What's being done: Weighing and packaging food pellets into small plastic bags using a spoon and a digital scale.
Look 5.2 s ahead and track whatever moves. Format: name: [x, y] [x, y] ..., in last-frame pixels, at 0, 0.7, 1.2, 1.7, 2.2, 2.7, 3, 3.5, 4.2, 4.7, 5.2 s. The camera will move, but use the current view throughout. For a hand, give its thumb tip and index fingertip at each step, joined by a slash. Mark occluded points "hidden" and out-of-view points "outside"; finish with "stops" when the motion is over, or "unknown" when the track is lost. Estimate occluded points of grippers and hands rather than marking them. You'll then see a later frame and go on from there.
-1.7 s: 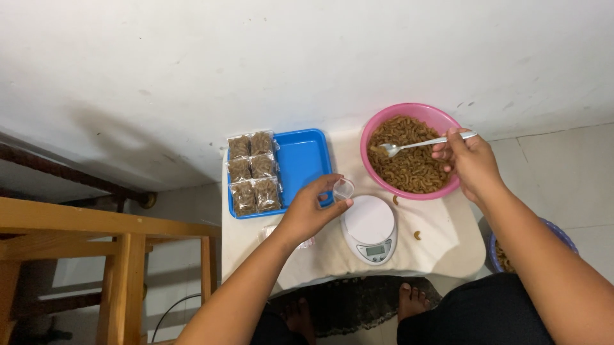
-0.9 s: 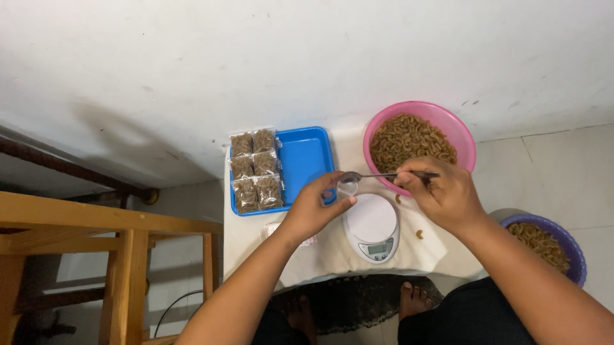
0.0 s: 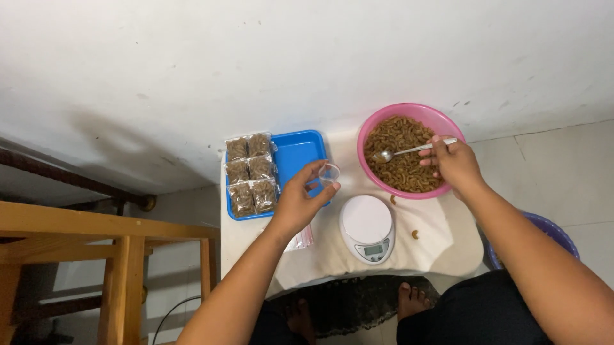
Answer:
long metal spoon: [414, 149] [423, 147] [422, 149] [420, 144] [385, 164] [422, 141] [414, 151] [423, 148] [394, 154] [405, 138] [420, 142]
small clear zip bag: [327, 175] [330, 181] [330, 181] [336, 184] [339, 187] [334, 184] [334, 184] [334, 184] [338, 187] [333, 180] [341, 146]
left hand: [338, 186]/[327, 162] [341, 191]/[329, 167] [340, 193]/[330, 168] [345, 198]/[335, 172] [347, 200]/[337, 174] [345, 197]/[334, 171] [344, 197]/[334, 171] [344, 198]/[333, 171] [348, 199]/[338, 174] [346, 192]/[333, 167] [354, 158]/[338, 133]
right hand: [436, 139]/[425, 145] [442, 134]/[433, 141] [444, 139]/[432, 147] [448, 131]/[435, 137] [405, 152]/[400, 158] [444, 130]/[436, 135] [429, 140]/[420, 147] [446, 136]/[435, 143] [424, 139]/[411, 145] [431, 130]/[420, 134] [437, 131]/[434, 136]

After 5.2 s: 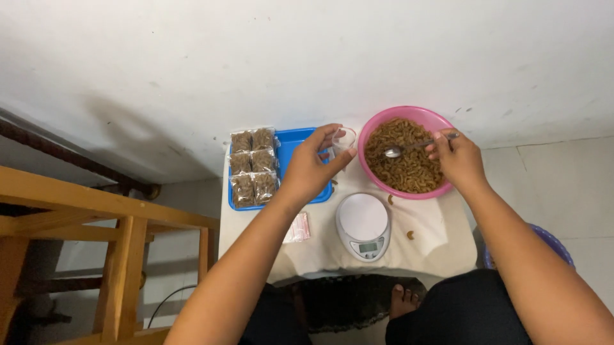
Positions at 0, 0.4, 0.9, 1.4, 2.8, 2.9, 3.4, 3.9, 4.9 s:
long metal spoon: [420, 145] [416, 151] [426, 143] [396, 152] [420, 148] [422, 145] [395, 150] [423, 144] [419, 151]
small clear zip bag: [342, 142] [347, 152] [346, 159] [349, 165] [340, 162] [341, 163] [347, 166] [339, 162] [340, 164]
left hand: [353, 153]/[340, 129] [357, 161]/[347, 140] [354, 169]/[347, 146] [356, 175]/[350, 152] [349, 171]/[339, 150] [349, 172]/[341, 151] [353, 178]/[346, 155] [347, 173]/[340, 152] [348, 173]/[341, 153]
right hand: [437, 134]/[434, 139] [436, 140]/[427, 146] [453, 133]/[442, 140] [416, 145]/[411, 147] [445, 139]/[435, 145] [448, 135]/[439, 140] [417, 146]/[411, 147] [445, 136]/[439, 140] [439, 142]/[430, 148]

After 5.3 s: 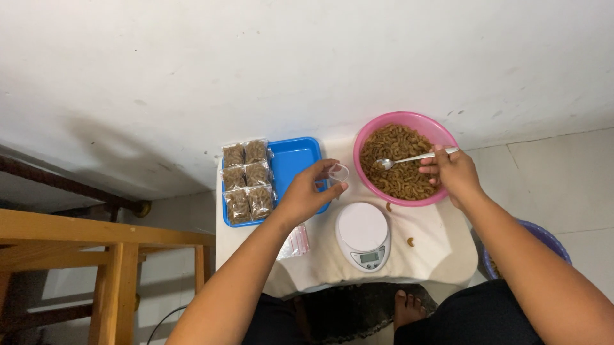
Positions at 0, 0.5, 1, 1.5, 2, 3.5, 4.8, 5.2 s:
long metal spoon: [416, 158] [418, 148] [386, 167] [419, 149] [411, 158] [389, 162] [416, 155] [413, 158]
right hand: [438, 147]/[429, 154] [447, 135]/[434, 142] [401, 164]/[397, 165] [445, 139]/[435, 144] [429, 149]/[420, 154] [405, 162]/[400, 161] [436, 143]/[428, 149] [432, 146]/[422, 153]

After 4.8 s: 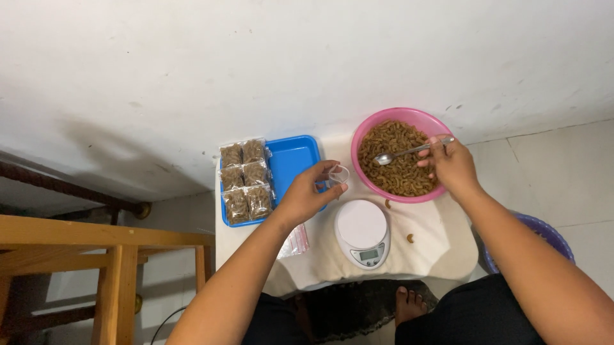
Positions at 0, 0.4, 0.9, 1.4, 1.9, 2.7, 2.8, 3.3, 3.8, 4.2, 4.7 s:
long metal spoon: [413, 150] [411, 154] [417, 146] [385, 164] [411, 151] [408, 153] [411, 151] [395, 155] [410, 146] [407, 155] [414, 151]
right hand: [433, 138]/[425, 145] [430, 142]/[420, 149] [443, 134]/[432, 140] [400, 157]/[396, 163] [429, 142]/[424, 145] [430, 144]/[420, 149] [435, 141]/[425, 146] [422, 143]/[412, 148] [433, 139]/[425, 141] [425, 145]/[416, 150] [435, 142]/[425, 148]

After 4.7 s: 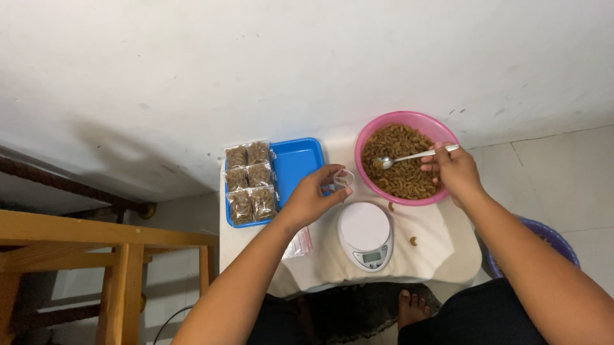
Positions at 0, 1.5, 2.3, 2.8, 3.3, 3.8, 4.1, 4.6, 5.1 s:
long metal spoon: [417, 155] [408, 154] [410, 155] [417, 149] [393, 161] [411, 146] [412, 164] [404, 171] [404, 171]
small clear zip bag: [342, 180] [341, 173] [335, 174] [336, 180] [338, 181] [332, 179] [327, 180] [361, 213] [370, 226]
left hand: [349, 192]/[342, 169] [349, 183]/[340, 160] [343, 185]/[336, 163] [342, 192]/[336, 168] [346, 194]/[338, 170] [324, 174]/[322, 150] [311, 171]/[317, 146] [351, 207]/[367, 175] [361, 218]/[364, 217]
right hand: [438, 146]/[429, 152] [424, 145]/[419, 148] [428, 146]/[419, 152] [444, 138]/[432, 143] [416, 149]/[407, 155] [433, 139]/[427, 144] [428, 159]/[428, 161] [369, 211]/[368, 199] [371, 214]/[371, 207]

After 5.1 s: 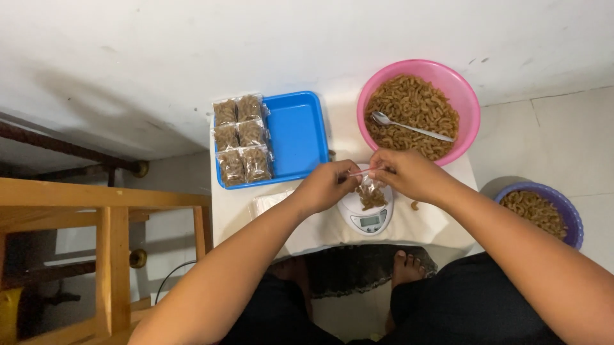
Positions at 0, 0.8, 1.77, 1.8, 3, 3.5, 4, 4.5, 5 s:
long metal spoon: [412, 128] [412, 128] [412, 128] [412, 128] [412, 128] [412, 128] [412, 128] [411, 128] [456, 95]
small clear zip bag: [369, 190] [364, 187] [364, 187] [364, 187] [364, 154] [367, 154] [360, 145] [350, 140] [352, 156]
left hand: [360, 181]/[364, 180] [343, 165]/[349, 146] [337, 165]/[341, 144] [339, 167]/[343, 145] [358, 159]/[360, 125] [383, 173]/[367, 136] [379, 160]/[366, 132] [365, 157]/[356, 129] [369, 166]/[365, 148]
right hand: [371, 177]/[372, 169] [376, 169]/[371, 156] [385, 155]/[377, 144] [385, 155]/[376, 144] [378, 161]/[381, 159] [376, 159]/[389, 164] [415, 125]/[416, 113] [432, 138]/[433, 133] [476, 90]/[471, 93]

